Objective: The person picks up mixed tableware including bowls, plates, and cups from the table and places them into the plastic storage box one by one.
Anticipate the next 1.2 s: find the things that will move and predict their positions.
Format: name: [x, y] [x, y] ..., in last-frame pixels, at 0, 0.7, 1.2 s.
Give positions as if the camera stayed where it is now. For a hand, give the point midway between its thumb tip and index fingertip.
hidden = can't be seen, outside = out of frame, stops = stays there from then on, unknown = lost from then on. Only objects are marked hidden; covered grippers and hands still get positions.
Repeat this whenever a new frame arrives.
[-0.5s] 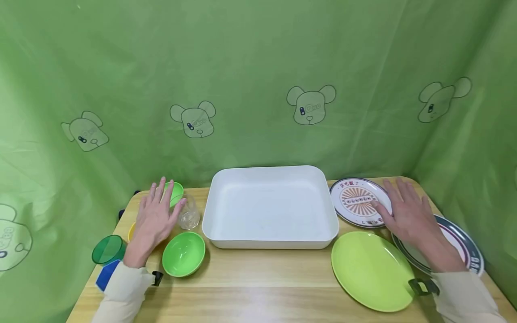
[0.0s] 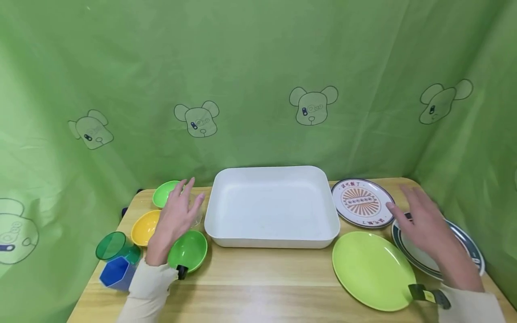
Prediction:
left hand: [211, 185] [226, 187] [228, 196]
right hand: [406, 193] [441, 199] [459, 207]

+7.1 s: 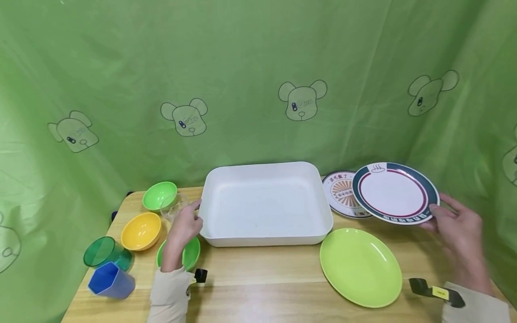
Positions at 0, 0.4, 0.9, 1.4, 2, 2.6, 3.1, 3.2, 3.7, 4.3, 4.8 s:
white plate with dark green rim: [396, 193] [386, 191] [380, 191] [365, 189] [354, 189] [346, 187] [339, 184] [337, 184] [327, 182] [313, 180] [306, 178]
right hand: [443, 200] [431, 198] [426, 196] [409, 190] [401, 190] [391, 187] [383, 185] [382, 184] [372, 183] [357, 180] [350, 178]

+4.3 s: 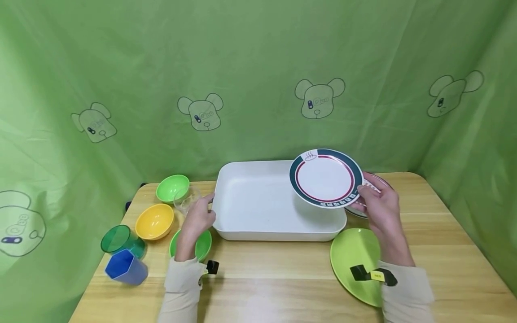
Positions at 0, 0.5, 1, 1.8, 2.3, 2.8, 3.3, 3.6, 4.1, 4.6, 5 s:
white plate with dark green rim: [326, 179] [319, 177] [311, 175] [299, 178] [300, 179] [293, 181] [291, 182] stops
left hand: [227, 201] [226, 200] [226, 200] [226, 200] [227, 200] [239, 189] [257, 181] [259, 175] [264, 166] [270, 174] [272, 177]
right hand: [372, 180] [364, 178] [356, 176] [344, 177] [344, 179] [338, 180] [335, 180] stops

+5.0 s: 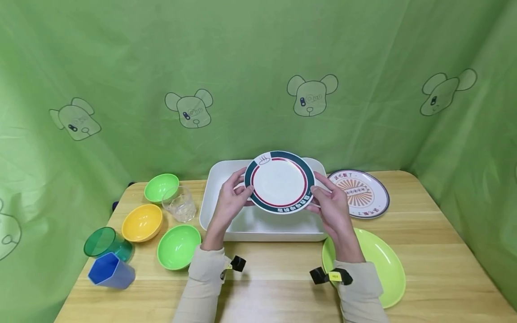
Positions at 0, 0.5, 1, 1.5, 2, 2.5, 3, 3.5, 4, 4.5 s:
white plate with dark green rim: [279, 182] [278, 183] [272, 180] [260, 179] [254, 184] [252, 185] [249, 189] [248, 191] stops
left hand: [264, 177] [262, 178] [256, 177] [245, 177] [242, 180] [241, 183] [240, 184] [237, 187] [236, 190] [235, 191]
right hand: [325, 179] [323, 180] [322, 181] [323, 180] [330, 182] [343, 184] [363, 186] [381, 192] [394, 198] [398, 204]

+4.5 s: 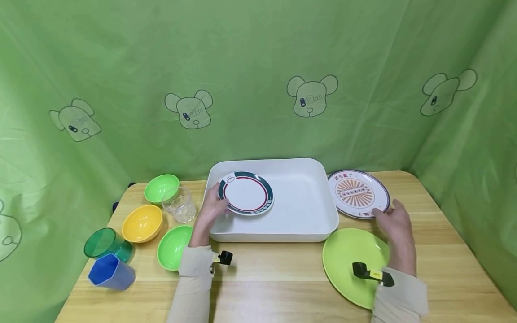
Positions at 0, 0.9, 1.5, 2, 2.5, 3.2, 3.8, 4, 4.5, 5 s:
white plate with orange sunburst: [358, 194] [358, 194] [359, 194] [359, 193] [362, 196] [362, 198] [363, 198] [363, 198] [366, 195] [371, 188]
left hand: [235, 192] [234, 193] [238, 195] [239, 188] [227, 185] [223, 190] [222, 193] stops
right hand: [399, 204] [389, 211] [387, 212] [389, 211] [396, 212] [395, 214] [399, 213] [401, 212] [406, 207] [409, 201]

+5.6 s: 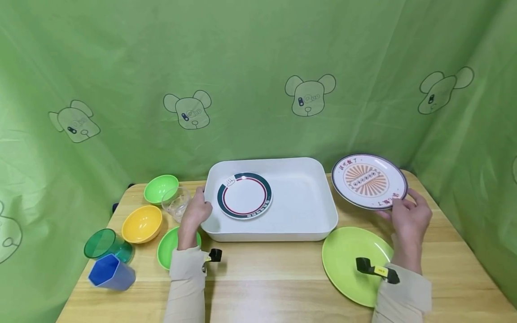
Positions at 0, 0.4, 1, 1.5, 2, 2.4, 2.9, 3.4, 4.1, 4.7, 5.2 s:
white plate with orange sunburst: [369, 182] [368, 180] [359, 178] [346, 179] [333, 180] [325, 180] [317, 182] [311, 182] [299, 179] [293, 179] [289, 181]
left hand: [220, 194] [219, 194] [220, 194] [220, 194] [219, 195] [220, 195] [220, 195] [220, 195] [219, 195] [219, 190] [227, 186]
right hand: [411, 195] [411, 193] [402, 191] [392, 187] [379, 183] [372, 182] [364, 181] [356, 181] [345, 180] [338, 179] [333, 180]

